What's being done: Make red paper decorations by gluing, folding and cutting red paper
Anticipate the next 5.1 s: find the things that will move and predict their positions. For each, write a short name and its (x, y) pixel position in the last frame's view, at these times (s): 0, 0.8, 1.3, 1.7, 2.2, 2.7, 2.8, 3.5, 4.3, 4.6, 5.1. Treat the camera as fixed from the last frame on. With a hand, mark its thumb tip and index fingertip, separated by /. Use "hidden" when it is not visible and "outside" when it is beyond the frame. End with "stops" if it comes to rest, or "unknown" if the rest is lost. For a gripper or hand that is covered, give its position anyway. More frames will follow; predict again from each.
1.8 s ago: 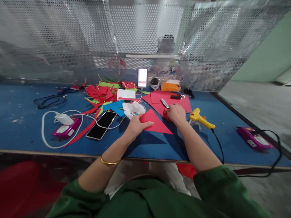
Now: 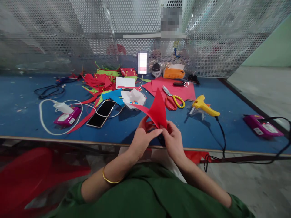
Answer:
red paper triangle: (156, 113) (154, 114) (158, 122) (159, 125) (158, 121) stops
left hand: (163, 130)/(157, 119) (156, 122)/(154, 116) (154, 138)/(157, 121) (153, 136)/(156, 131) (150, 128)/(151, 129) (150, 126)/(148, 129) (150, 126)/(147, 129) (149, 126)/(146, 129) (154, 129)/(160, 126) (155, 133)/(161, 128) (154, 131)/(152, 124)
right hand: (161, 126)/(159, 123) (168, 128)/(159, 120) (165, 131)/(158, 125) (166, 133)/(160, 128) (165, 129)/(163, 129) (164, 127)/(167, 129) stops

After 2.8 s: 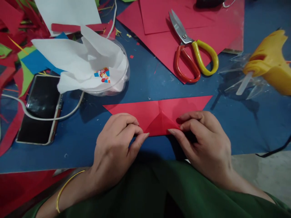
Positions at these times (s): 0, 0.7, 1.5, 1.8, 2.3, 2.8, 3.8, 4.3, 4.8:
red paper triangle: (160, 116) (159, 117) (159, 116) (160, 117) (160, 122) hidden hidden (162, 137) (162, 129)
left hand: (145, 130)/(140, 136) (143, 129)/(138, 136) (154, 141)/(165, 128) (157, 147)/(167, 132) (153, 142)/(149, 127) unknown

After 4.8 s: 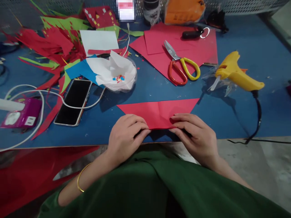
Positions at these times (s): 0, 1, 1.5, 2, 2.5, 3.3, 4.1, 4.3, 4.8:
red paper triangle: (159, 114) (159, 114) (159, 113) (159, 112) (159, 114) (155, 112) (142, 41) (148, 42) (148, 46)
left hand: (149, 128)/(149, 130) (147, 123)/(143, 128) (146, 122)/(147, 122) (156, 137)/(165, 126) (162, 144)/(165, 127) (152, 143)/(155, 145) (145, 49)/(139, 47) (154, 57)/(150, 58) (156, 59)/(151, 64)
right hand: (172, 127)/(170, 128) (169, 122)/(176, 125) (170, 121)/(176, 126) (171, 121)/(176, 126) (169, 142)/(165, 126) (166, 129)/(162, 125) (155, 48)/(158, 57) (160, 54)/(164, 61) (170, 44)/(165, 57)

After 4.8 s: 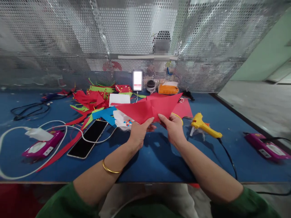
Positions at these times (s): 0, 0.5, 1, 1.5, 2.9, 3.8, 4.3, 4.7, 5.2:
scissors with red and yellow handles: (175, 117) (168, 119) (175, 114) (175, 110) (188, 105) (174, 113) (175, 114) (175, 111) (188, 141)
red paper triangle: (151, 110) (149, 108) (142, 102) (153, 101) (160, 105) (154, 115) (155, 115) (154, 114) (148, 114)
left hand: (155, 117)/(153, 118) (151, 114)/(151, 116) (144, 107)/(144, 108) (154, 109)/(153, 111) (132, 91)/(129, 89) (157, 117)/(154, 119) (159, 118)/(156, 119) (156, 116)/(154, 117) (153, 114)/(150, 114)
right hand: (162, 110)/(160, 114) (170, 123)/(170, 117) (164, 110)/(166, 107) (160, 108)/(166, 111) (171, 107)/(177, 114) (161, 119)/(168, 123) (161, 119)/(169, 125) (162, 117)/(167, 118) (192, 157)/(178, 137)

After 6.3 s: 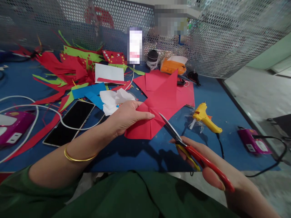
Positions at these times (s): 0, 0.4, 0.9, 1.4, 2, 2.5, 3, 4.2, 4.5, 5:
scissors with red and yellow handles: (187, 148) (186, 148) (185, 147) (185, 149) (185, 150) (185, 151) (185, 149) (184, 153) (183, 153) (193, 148)
red paper triangle: (155, 111) (155, 112) (155, 112) (155, 113) (157, 112) (152, 118) (152, 115) (153, 117) (152, 117) (148, 109)
left hand: (159, 116)/(153, 113) (159, 118)/(154, 114) (159, 119)/(155, 115) (159, 119)/(155, 116) (157, 119)/(153, 117) (157, 120)/(153, 118) (156, 118)/(153, 112) (157, 120)/(155, 114) (158, 120)/(154, 113) (155, 109)/(150, 100)
right hand: (204, 181)/(176, 154) (211, 175)/(173, 146) (205, 165)/(173, 147) (197, 165)/(174, 151) (198, 169)/(176, 157) (187, 165)/(178, 157) (187, 166)/(174, 152) (185, 166)/(172, 156) (184, 168)/(172, 155) (181, 149)/(179, 139)

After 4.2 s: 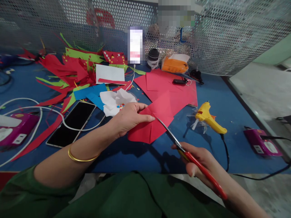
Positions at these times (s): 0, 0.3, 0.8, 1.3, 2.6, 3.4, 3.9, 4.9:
scissors with red and yellow handles: (186, 154) (185, 154) (195, 149) (169, 104) (171, 107) stops
red paper triangle: (153, 118) (153, 118) (147, 110) (146, 143) (150, 143) (150, 140) stops
left hand: (157, 121)/(155, 115) (158, 121)/(155, 114) (154, 110)/(149, 101) (152, 144)/(149, 130) (151, 145)/(151, 144) (152, 139)/(149, 140) (152, 137)/(149, 140) (150, 137)/(149, 140)
right hand: (187, 169)/(174, 158) (186, 171)/(173, 156) (183, 151)/(180, 140) (169, 110)/(170, 107) (158, 146)/(157, 145) (159, 140)/(161, 143) (167, 146)/(168, 145) (162, 139)/(163, 143)

